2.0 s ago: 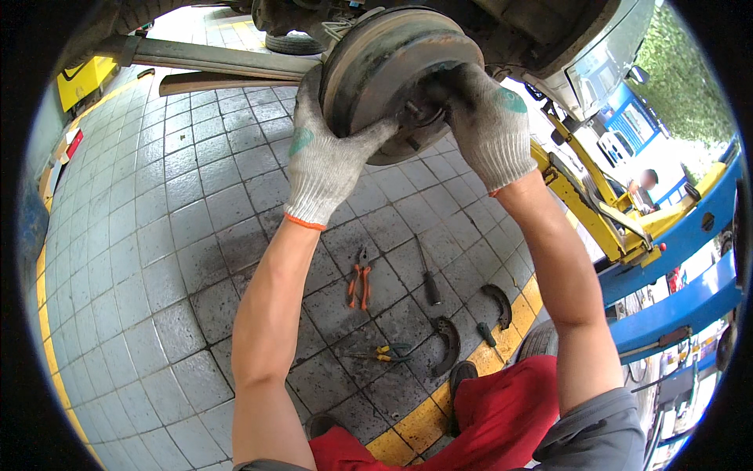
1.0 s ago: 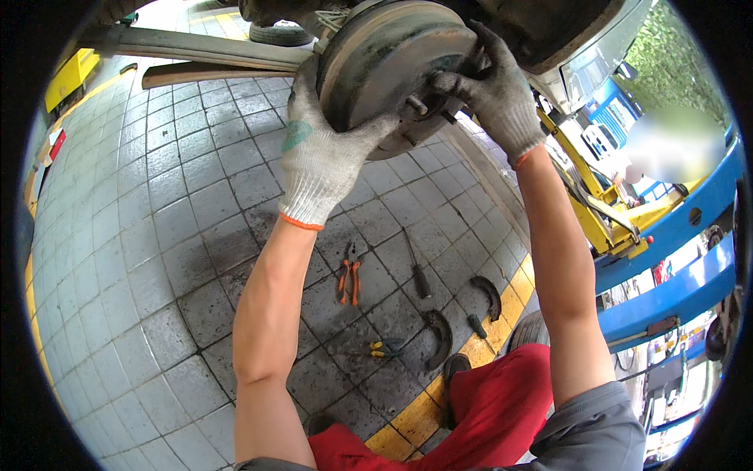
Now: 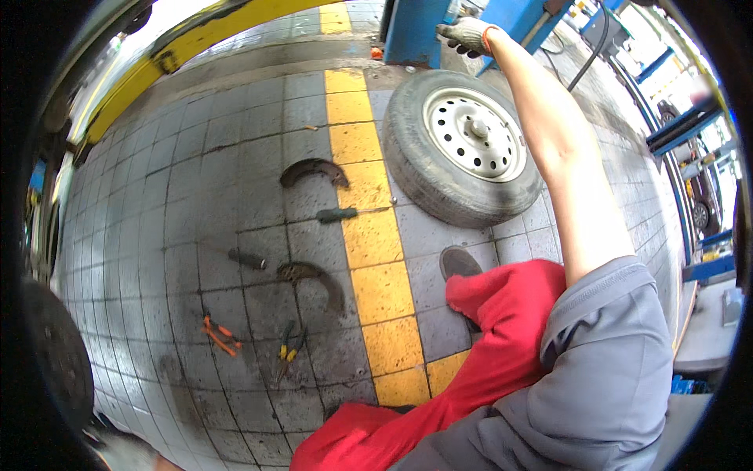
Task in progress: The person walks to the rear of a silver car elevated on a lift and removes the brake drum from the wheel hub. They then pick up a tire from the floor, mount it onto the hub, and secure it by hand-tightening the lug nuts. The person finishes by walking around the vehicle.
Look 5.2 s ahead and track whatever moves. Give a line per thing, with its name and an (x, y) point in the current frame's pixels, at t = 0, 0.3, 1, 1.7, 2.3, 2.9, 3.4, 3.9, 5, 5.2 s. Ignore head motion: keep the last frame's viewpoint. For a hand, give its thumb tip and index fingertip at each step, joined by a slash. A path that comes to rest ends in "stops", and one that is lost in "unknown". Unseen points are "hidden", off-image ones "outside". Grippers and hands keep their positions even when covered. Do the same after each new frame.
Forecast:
tire on silver steel wheel: (464, 146) (451, 137) (456, 151) (451, 151) (455, 148) (455, 150) hidden hidden (463, 149) (465, 147)
black-handled screwdriver: (240, 257) (240, 257) (227, 258) (273, 211) (317, 173) (310, 201) stops
orange-handled pliers: (218, 333) (218, 333) (218, 333) (208, 341) (317, 188) (331, 194) stops
yellow and green handled pliers: (287, 352) (287, 352) (287, 352) (287, 352) (286, 352) (285, 352) (292, 229) (318, 174) stops
right hand: (432, 28)/(444, 32) (457, 76)/(467, 90) (462, 95)/(470, 95) (455, 88)/(465, 91) (461, 89)/(473, 93) (467, 85)/(476, 88) unknown

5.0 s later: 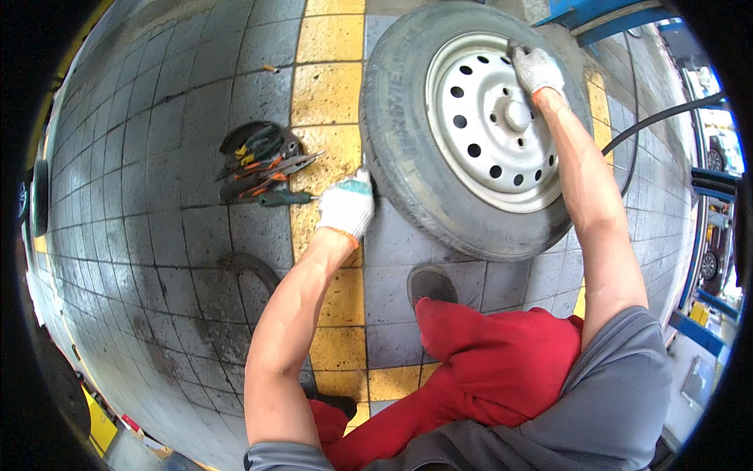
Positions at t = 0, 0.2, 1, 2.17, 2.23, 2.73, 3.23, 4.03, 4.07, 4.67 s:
tire on silver steel wheel: (482, 130) (485, 128) (440, 179) (118, 320) (121, 323) (121, 278) (147, 293) hidden hidden hidden
left hand: (359, 185)/(357, 182) (360, 189)/(359, 190) (316, 195)/(351, 183) (195, 358)/(189, 338) (192, 368)/(184, 346) (184, 371)/(183, 355) (180, 370)/(182, 353) (121, 439)/(110, 418) (120, 440)/(109, 419) (118, 450)/(105, 430)
right hand: (513, 41)/(523, 51) (510, 51)/(522, 61) (705, 154)/(676, 112) (150, 300)/(120, 312) (160, 285)/(130, 294) (130, 242)/(126, 221) (145, 193)/(146, 207) unknown

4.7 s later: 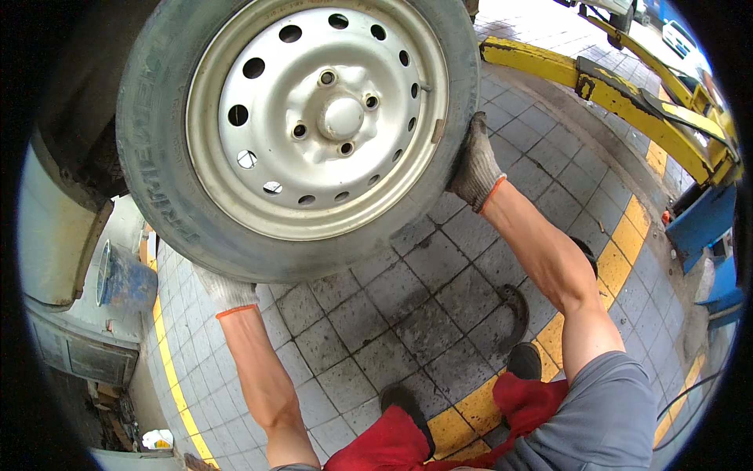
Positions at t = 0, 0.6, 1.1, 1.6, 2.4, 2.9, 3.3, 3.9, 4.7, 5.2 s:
left hand: (191, 239)/(205, 216) (186, 223)/(195, 206) (218, 261)/(201, 220) (309, 183)/(347, 157) (481, 245)/(494, 255) (462, 257)/(471, 256) (452, 259)/(461, 260) (440, 257)/(451, 262) (445, 264)/(454, 270) (444, 265)/(454, 272)
right hand: (482, 112)/(439, 118) (472, 113)/(438, 129) (450, 151)/(452, 135) (366, 219)/(357, 189) (326, 104)/(352, 82) (312, 85)/(342, 69) (309, 90)/(342, 74) (306, 103)/(326, 69) (310, 97)/(332, 80) (312, 96)/(331, 68)

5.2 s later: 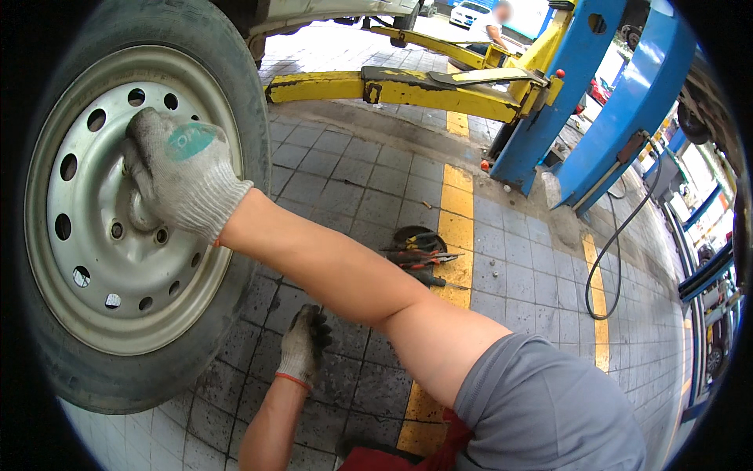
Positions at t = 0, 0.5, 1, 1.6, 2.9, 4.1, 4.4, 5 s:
tire on silver steel wheel: (139, 203) (139, 203) (139, 203) (139, 203) (139, 203) (138, 245) (139, 257) (126, 247)
metal lug nut: hidden hidden hidden hidden (204, 283) (141, 294) (131, 312) (116, 339)
left hand: (306, 309)/(318, 310) (310, 312)/(320, 313) (317, 308)/(326, 307) (317, 312)/(324, 306) (197, 295)/(207, 281) (265, 277)/(252, 247) (270, 276)/(251, 244) (263, 276)/(243, 245)
right hand: (131, 178)/(145, 142) (135, 190)/(147, 133) (121, 165)/(147, 142) (125, 160)/(154, 154) (227, 288)/(194, 267) (178, 273)/(165, 255) (155, 274)/(173, 254) (151, 281)/(177, 252)

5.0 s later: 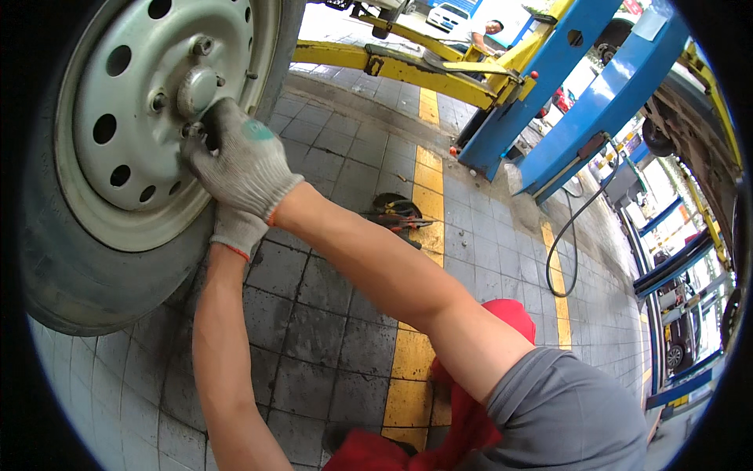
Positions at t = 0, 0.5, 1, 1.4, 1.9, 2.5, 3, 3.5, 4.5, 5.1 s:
tire on silver steel wheel: (159, 124) (152, 124) (134, 129) (121, 123) (171, 121) (174, 100) (221, 71) (141, 98) (144, 97) (127, 109)
metal lug nut: (474, 221) (474, 221) (474, 221) (474, 221) (474, 221) (460, 218) (439, 173) hidden hidden hidden
left hand: (272, 196)/(258, 164) (272, 192)/(257, 160) (287, 184)/(275, 155) (276, 186)/(265, 160) (229, 193)/(229, 168) (225, 193)/(231, 167) (378, 168)/(376, 183) (270, 129)/(278, 140) (237, 134)/(245, 136) (244, 154)/(253, 156)
right hand: (193, 145)/(220, 133) (186, 205)/(204, 163) (202, 206)/(207, 155) (178, 209)/(200, 174) (391, 233)/(389, 226) (446, 226)/(452, 222) (417, 187)/(411, 183) (257, 74)/(250, 60) (220, 84)/(249, 60) (224, 63)/(226, 69)

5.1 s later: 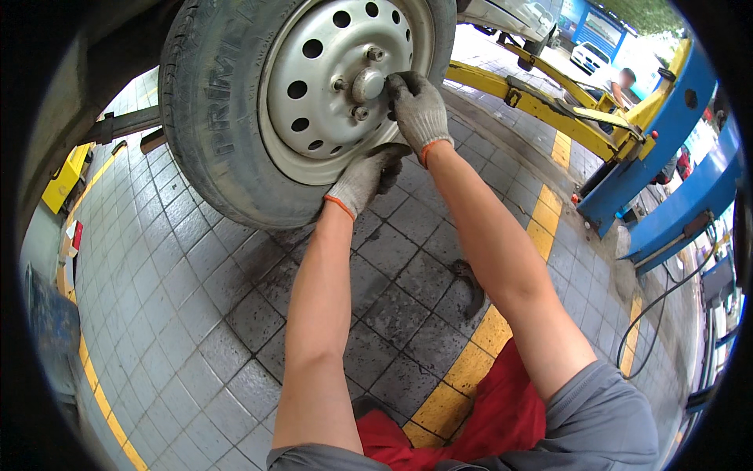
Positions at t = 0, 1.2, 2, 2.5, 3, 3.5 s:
metal lug nut: hidden hidden (382, 172) (363, 136) (334, 84) (339, 66)
left hand: (395, 152)/(401, 157) (397, 153)/(407, 155) (384, 133)/(406, 140) (366, 107)/(401, 113) (296, 124)/(238, 85) outside
right hand: (393, 77)/(393, 82) (382, 92)/(394, 89) (400, 119)/(404, 121) (404, 157)/(394, 138) (335, 98)/(349, 79) (344, 76)/(355, 60)

